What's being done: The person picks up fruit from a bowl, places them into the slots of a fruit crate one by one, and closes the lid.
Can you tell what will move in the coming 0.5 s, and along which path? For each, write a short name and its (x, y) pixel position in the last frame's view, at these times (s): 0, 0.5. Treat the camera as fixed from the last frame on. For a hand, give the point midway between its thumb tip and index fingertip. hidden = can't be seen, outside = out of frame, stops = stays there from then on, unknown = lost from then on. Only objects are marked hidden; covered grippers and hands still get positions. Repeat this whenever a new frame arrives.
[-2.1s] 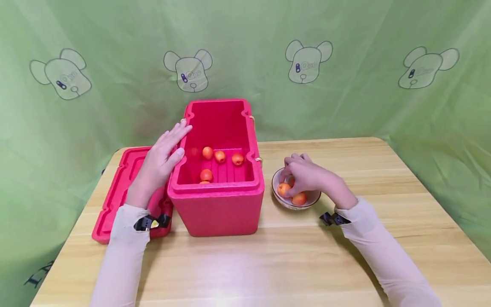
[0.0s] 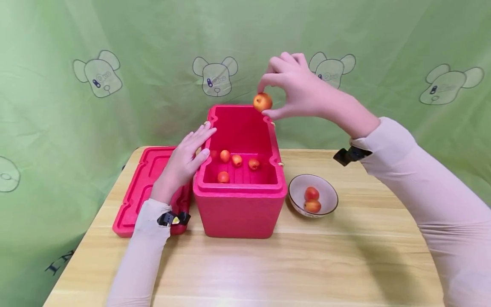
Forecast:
yellow-orange loquat: (262, 102) (249, 101)
right hand: (274, 106) (261, 104)

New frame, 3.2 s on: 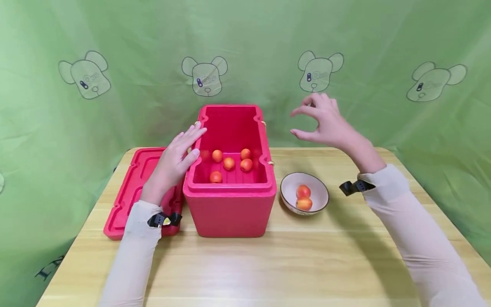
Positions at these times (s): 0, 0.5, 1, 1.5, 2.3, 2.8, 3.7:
red-orange loquat: (303, 192) (303, 192) (303, 192) (300, 191) (298, 189) (299, 179) (283, 110)
right hand: (304, 126) (312, 170) (313, 186) (313, 192) (307, 193) (307, 181) (294, 114)

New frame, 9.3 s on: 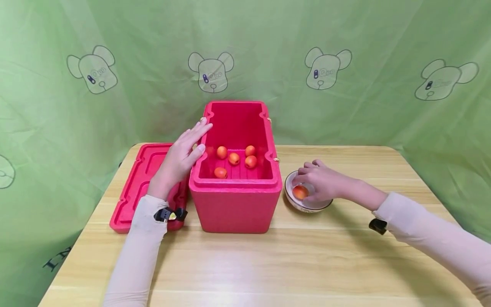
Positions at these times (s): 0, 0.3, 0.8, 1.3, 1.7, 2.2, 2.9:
orange loquat: (301, 193) (300, 192) (300, 188) (302, 173) (305, 153) (309, 125) (269, 97)
right hand: (310, 192) (308, 194) (308, 191) (311, 176) (314, 158) (317, 131) (280, 103)

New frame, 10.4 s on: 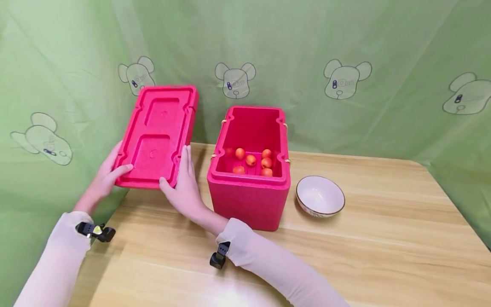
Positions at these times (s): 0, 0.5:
red foam crate lid: (158, 136) (164, 81)
left hand: (143, 151) (143, 118)
right hand: (187, 161) (197, 126)

